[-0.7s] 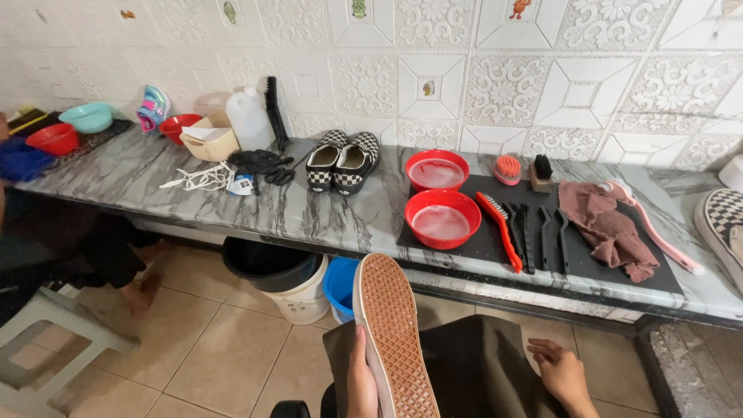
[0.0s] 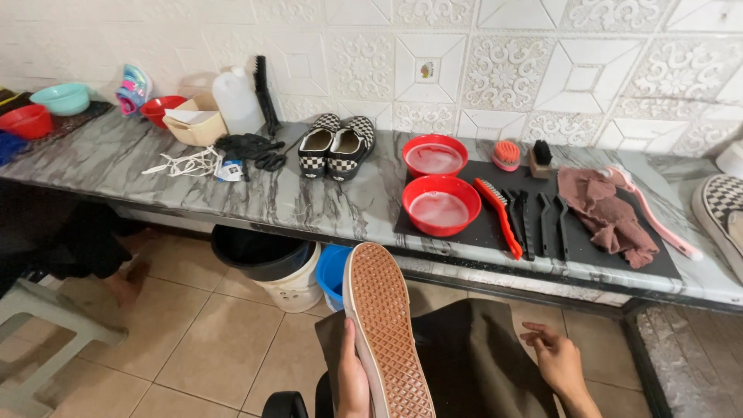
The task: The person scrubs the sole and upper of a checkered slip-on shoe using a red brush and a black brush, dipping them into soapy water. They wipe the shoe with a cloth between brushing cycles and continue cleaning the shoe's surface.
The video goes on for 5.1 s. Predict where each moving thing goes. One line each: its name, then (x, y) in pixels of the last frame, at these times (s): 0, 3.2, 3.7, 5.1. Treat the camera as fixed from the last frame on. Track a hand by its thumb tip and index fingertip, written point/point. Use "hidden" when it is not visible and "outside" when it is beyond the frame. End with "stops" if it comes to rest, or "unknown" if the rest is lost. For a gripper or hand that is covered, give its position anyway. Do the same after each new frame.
checkered slip-on shoe with white rim and brown sole: (387, 337) (356, 301) (372, 322) hidden
red long-handled brush: (500, 216) (458, 166) (451, 201) (464, 202)
left hand: (349, 318)/(382, 310) (337, 325)/(315, 322) (331, 316)/(358, 297) unknown
right hand: (537, 338)/(522, 326) (483, 174)/(490, 167) (478, 200)/(484, 200) (487, 228)/(484, 218)

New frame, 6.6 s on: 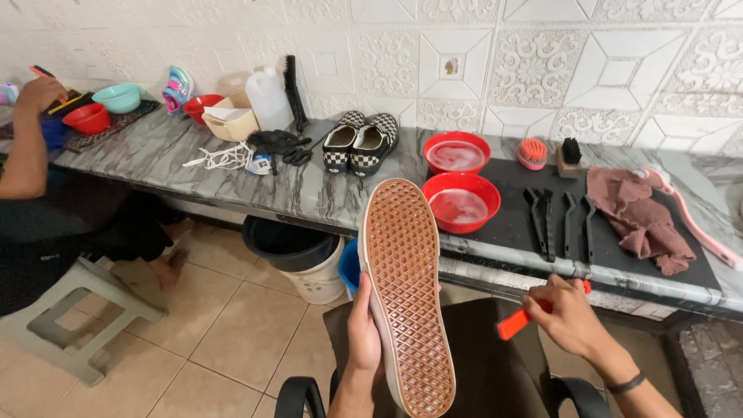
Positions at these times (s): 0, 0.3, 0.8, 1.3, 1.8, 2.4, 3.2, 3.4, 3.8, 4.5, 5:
checkered slip-on shoe with white rim and brown sole: (406, 296) (420, 287) (430, 288) (431, 293) (426, 287) (423, 292) (388, 281) (381, 279) (366, 296) (381, 268) (433, 271)
red long-handled brush: (536, 311) (545, 309) (533, 250) (511, 265) (486, 290) (492, 287) (494, 264) (479, 263) (535, 190) (528, 196) (528, 196)
dusty pink cloth: (636, 217) (636, 217) (636, 217) (636, 217) (636, 217) (636, 217) (636, 217) (636, 217) (636, 217) (639, 200) (543, 263)
left hand: (365, 277)/(394, 255) (374, 265)/(405, 244) (390, 258)/(417, 238) (406, 249)/(415, 236) (409, 244)/(415, 231) (384, 260)/(411, 242) (348, 278)/(363, 245) (336, 282)/(356, 248) (322, 295)/(337, 261) (339, 272)/(356, 248) (392, 270)/(408, 238)
right hand: (525, 297)/(534, 317) (529, 293)/(549, 308) (481, 238)/(506, 242) (475, 249)/(503, 254) (455, 276)/(475, 281) (470, 272)/(493, 277) (484, 254)/(496, 277) (474, 259)/(489, 282) (552, 209)/(551, 206) (668, 219)/(655, 210) (563, 261)/(562, 240)

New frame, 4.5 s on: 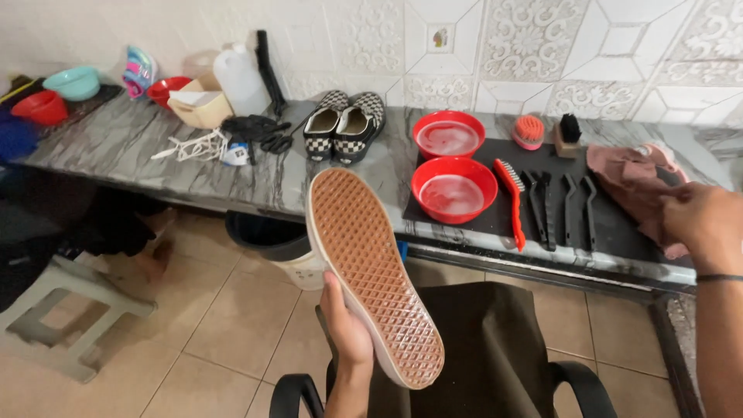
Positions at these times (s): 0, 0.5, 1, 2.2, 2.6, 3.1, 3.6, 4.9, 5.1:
checkered slip-on shoe with white rim and brown sole: (371, 276) (428, 284) (423, 285) (385, 271) (405, 285) (439, 321) (470, 335) (431, 316) (437, 317)
dusty pink cloth: (641, 188) (580, 290) (521, 313) (478, 357) (491, 353) (520, 260) (535, 247) (670, 212) (670, 212)
left hand: (326, 284)/(345, 254) (383, 286)/(400, 247) (401, 306)/(403, 255) (368, 289)/(375, 257) (383, 292)/(386, 254) (404, 320)/(419, 311) (440, 340)/(462, 309) (384, 293)/(415, 272) (388, 291)/(422, 271)
right hand: (671, 208)/(657, 198) (572, 272)/(570, 247) (494, 308)/(501, 282) (456, 358)/(451, 321) (490, 350)/(477, 313) (524, 277)/(526, 251) (534, 267)/(531, 248) (583, 345)/(580, 335) (558, 350)/(557, 341)

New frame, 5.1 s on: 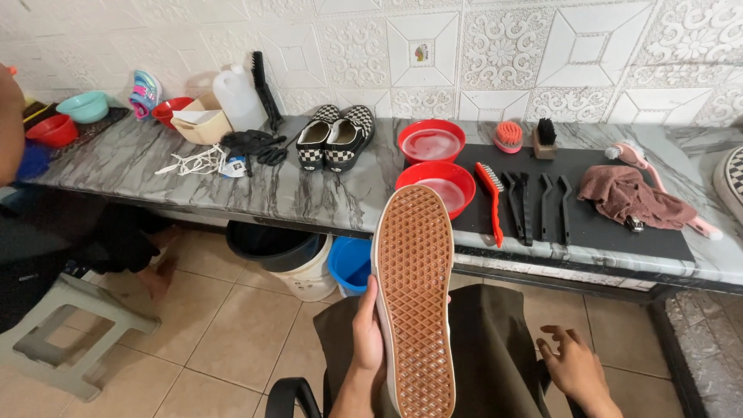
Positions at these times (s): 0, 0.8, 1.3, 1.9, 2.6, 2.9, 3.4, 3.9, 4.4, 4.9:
checkered slip-on shoe with white rim and brown sole: (416, 304) (328, 326) (352, 323) (368, 309) (483, 283) (487, 287) (474, 286) (444, 293) (389, 286) (356, 268)
thin black brush: (544, 206) (544, 206) (544, 206) (544, 206) (544, 206) (544, 206) (544, 206) (544, 206) (544, 206) (539, 170)
left hand: (369, 280)/(402, 263) (281, 321)/(305, 296) (336, 311)/(330, 290) (353, 294)/(357, 281) (437, 306)/(442, 290) (453, 314)/(462, 278) (439, 296)/(389, 245) (445, 312)/(436, 275) (358, 281)/(359, 258) (315, 273)/(333, 287)
right hand: (544, 341)/(544, 332) (541, 342)/(539, 333) (544, 344)/(538, 337) (506, 340)/(493, 322) (482, 353)/(499, 288) (501, 357)/(495, 292) (482, 351)/(491, 285) (454, 364)/(467, 290) (528, 244)/(525, 237) (542, 190)/(556, 206)

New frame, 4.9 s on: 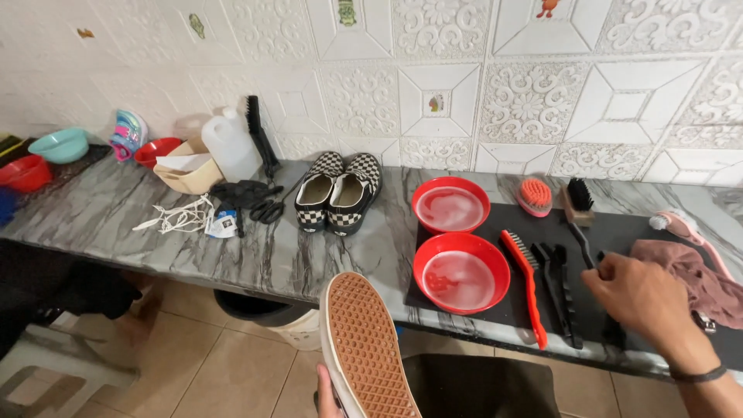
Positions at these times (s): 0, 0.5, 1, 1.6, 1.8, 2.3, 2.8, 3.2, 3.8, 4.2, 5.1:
checkered slip-on shoe with white rim and brown sole: (366, 354) (368, 355) (366, 356) outside outside outside outside outside outside outside outside
thin black brush: (583, 246) (485, 210) (473, 250) (537, 388) outside outside (556, 414) (564, 410) (506, 288) (469, 209) (511, 408)
left hand: (318, 363)/(340, 378) (330, 387)/(321, 372) (329, 360)/(357, 357) outside/(411, 406) outside/(430, 397) outside/(396, 394) outside outside outside/(380, 414) outside/(372, 410) outside/(407, 397)
right hand: (587, 270)/(604, 287) (511, 208)/(515, 208) (501, 247)/(499, 243) (579, 400)/(565, 391) outside outside outside outside/(572, 414) (568, 263)/(549, 246) (501, 210)/(482, 199) (504, 365)/(545, 369)

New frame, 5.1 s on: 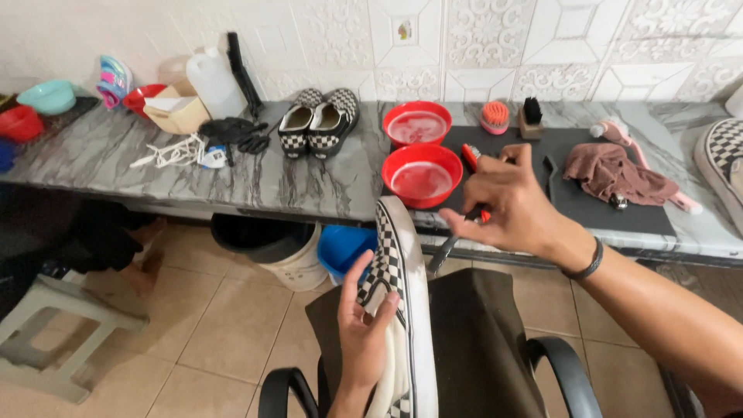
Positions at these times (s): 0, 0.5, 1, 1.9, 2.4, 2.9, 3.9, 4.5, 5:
checkered slip-on shoe with white rim and brown sole: (402, 308) (414, 307) (414, 315) (399, 313) (397, 310) (350, 258) (338, 212) (339, 220) (335, 229)
thin black brush: (447, 246) (435, 262) (433, 267) (431, 246) (427, 258) (440, 156) (430, 151) (441, 172) (443, 172)
left hand: (395, 294)/(371, 255) (407, 291)/(401, 266) (405, 292)/(403, 273) (393, 290)/(391, 272) (387, 287)/(386, 270) (351, 234)/(348, 222) (342, 219)/(309, 222) (329, 218)/(340, 218) (319, 222)/(334, 220)
right hand: (442, 216)/(474, 218) (428, 234)/(457, 241) (422, 233)/(450, 238) (421, 232)/(445, 243) (416, 244)/(442, 255) (461, 142)/(466, 147) (460, 145)/(441, 139) (463, 166)/(457, 162) (471, 167)/(454, 161)

